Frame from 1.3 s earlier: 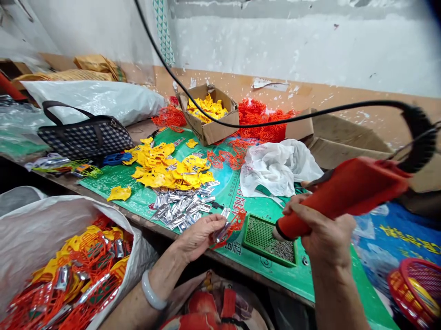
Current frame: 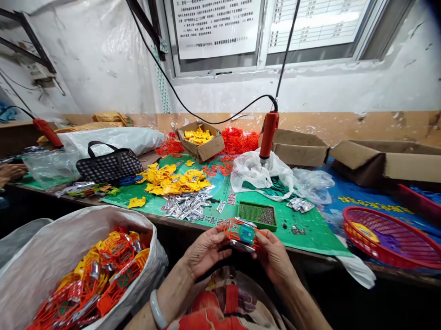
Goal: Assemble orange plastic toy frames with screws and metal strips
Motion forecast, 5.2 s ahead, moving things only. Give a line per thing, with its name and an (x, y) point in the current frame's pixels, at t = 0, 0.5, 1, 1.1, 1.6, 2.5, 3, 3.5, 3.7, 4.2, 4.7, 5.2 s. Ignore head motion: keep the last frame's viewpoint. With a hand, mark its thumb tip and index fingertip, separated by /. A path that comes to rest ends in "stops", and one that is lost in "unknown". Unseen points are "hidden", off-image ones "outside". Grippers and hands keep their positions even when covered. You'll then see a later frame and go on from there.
orange toy frame with green canopy and metal strips: (240, 235) (227, 237) (215, 229) (217, 227) (220, 221) (206, 219) (209, 219) (215, 215) (215, 215) (221, 203) (224, 204) (225, 203)
yellow plastic toy hood: hidden hidden hidden hidden hidden (199, 176) (208, 178) (215, 195) (219, 204) (235, 200) (243, 205) (241, 206)
left hand: (227, 233)/(230, 226) (221, 220)/(224, 223) (211, 212)/(215, 217) (214, 215)/(216, 216) (217, 219)/(220, 210) (206, 206)/(210, 207) (208, 209)/(211, 205) (216, 208)/(219, 197) (218, 206)/(220, 194) (219, 212)/(226, 190) (231, 219)/(243, 200) (234, 219)/(244, 204)
right hand: (255, 230)/(255, 236) (232, 240)/(230, 250) (230, 239)/(232, 243) (231, 236)/(232, 241) (227, 226)/(228, 234) (198, 188)/(199, 183) (208, 184)/(204, 177) unknown

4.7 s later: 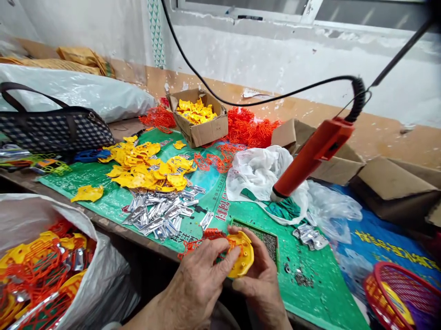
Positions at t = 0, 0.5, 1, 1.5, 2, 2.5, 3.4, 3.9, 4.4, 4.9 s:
red electric screwdriver: (311, 158) (311, 158) (311, 158) (311, 158) (311, 158) (300, 158) (298, 207) (294, 208) (297, 213) (308, 215)
orange toy frame with green canopy and metal strips: (210, 243) (212, 239) (211, 291) (203, 299) (201, 303) (198, 296) (210, 308) (209, 309) (206, 315) (208, 319)
yellow plastic toy hood: (240, 254) (237, 252) (223, 252) (214, 256) (215, 261) (210, 254) (218, 265) (217, 266) (215, 270) (215, 274)
left hand: (216, 270)/(243, 248) (221, 273)/(243, 253) (220, 273)/(231, 272) (208, 246)/(214, 263) (216, 270)/(217, 275) (213, 261)/(216, 265) (223, 270)/(224, 284) (222, 270)/(223, 283) (220, 273)/(221, 286) (222, 275)/(221, 289)
right hand: (233, 286)/(244, 232) (229, 282)/(238, 232) (220, 258)/(216, 232) (213, 256)/(209, 240) (247, 241)/(244, 224) (302, 166)/(315, 145) (265, 214)/(271, 213) (262, 216)/(268, 212) (259, 221)/(274, 204) (273, 219)/(284, 207)

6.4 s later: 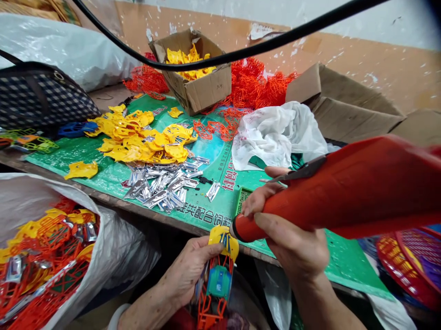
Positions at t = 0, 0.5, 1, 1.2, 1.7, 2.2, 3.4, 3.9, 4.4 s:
red electric screwdriver: (341, 192) (326, 183) (394, 184) (377, 180) (351, 182) (346, 183) (353, 213) (356, 222) (359, 231)
right hand: (255, 215)/(264, 205) (241, 208)/(249, 203) (285, 199)/(293, 185) (295, 187)/(311, 175) (285, 189)/(297, 181) (279, 192)/(290, 181) (277, 228)/(289, 189) (273, 234)/(289, 190) (268, 236)/(282, 198)

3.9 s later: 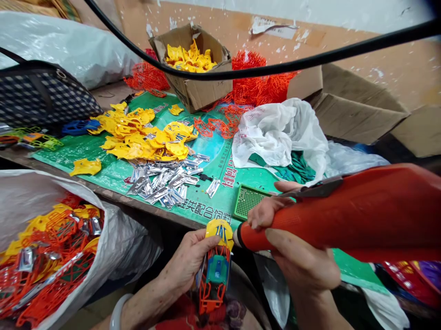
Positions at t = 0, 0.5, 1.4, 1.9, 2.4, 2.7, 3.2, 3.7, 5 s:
red electric screwdriver: (345, 216) (348, 224) (398, 223) (402, 213) (379, 204) (375, 201) (375, 200) (375, 200) (363, 200)
orange toy frame with green canopy and metal strips: (216, 271) (216, 271) (223, 274) (225, 270) stops
yellow plastic toy hood: (220, 234) (219, 233) (228, 235) (226, 230) (232, 231) stops
left hand: (227, 237)/(228, 240) (226, 238)/(225, 241) (232, 239)/(235, 245) (237, 239)/(234, 240) (239, 243)/(242, 243) (240, 244)/(242, 240) (236, 238)/(238, 242) (232, 233)/(233, 243) (234, 235)/(238, 237)
right hand: (267, 227)/(284, 186) (262, 230)/(277, 194) (312, 220)/(328, 195) (312, 213)/(337, 175) (272, 212)/(286, 197) (267, 211)/(276, 217) (262, 212)/(271, 216) (266, 213)/(270, 222) (262, 212)/(270, 207)

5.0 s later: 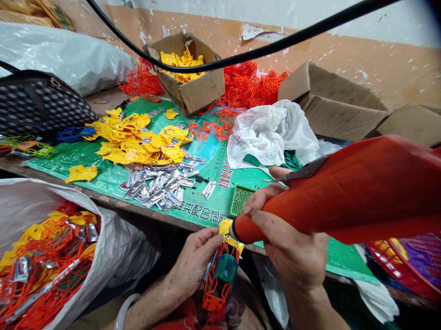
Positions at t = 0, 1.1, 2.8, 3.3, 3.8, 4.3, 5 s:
red electric screwdriver: hidden hidden hidden hidden (301, 73) (359, 119) (354, 114)
orange toy frame with green canopy and metal strips: (223, 270) (223, 270) (148, 266) (46, 248) hidden hidden hidden
yellow plastic toy hood: (229, 233) (230, 234) (149, 216) (42, 228) hidden hidden hidden
left hand: (229, 234)/(233, 236) (228, 234)/(230, 239) (156, 230)/(164, 220) (59, 232)/(68, 224) (161, 192)/(167, 183) (175, 160)/(173, 149) (182, 151)/(182, 150)
right hand: (251, 210)/(258, 205) (250, 216)/(263, 216) unknown

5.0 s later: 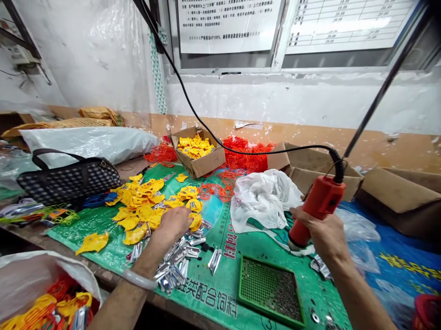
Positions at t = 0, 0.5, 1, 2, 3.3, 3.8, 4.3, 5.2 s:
red electric screwdriver: (316, 211) (322, 211) (300, 184) stops
bare orange toy frame: hidden (223, 192) (231, 200) hidden (255, 292) (252, 294) (254, 295) (247, 281)
green plastic toy canopy: hidden hidden hidden (316, 240) (275, 308) (271, 309) (273, 306) (264, 295)
left hand: (192, 216)/(192, 215) (218, 192)/(217, 187) (225, 209)/(222, 206) unknown
right hand: (291, 208)/(298, 207) (295, 213)/(300, 214) (290, 218)/(301, 208) (314, 238)/(309, 230) (285, 328)/(259, 291) (268, 324)/(257, 307) (265, 325)/(258, 275) (255, 306)/(258, 275)

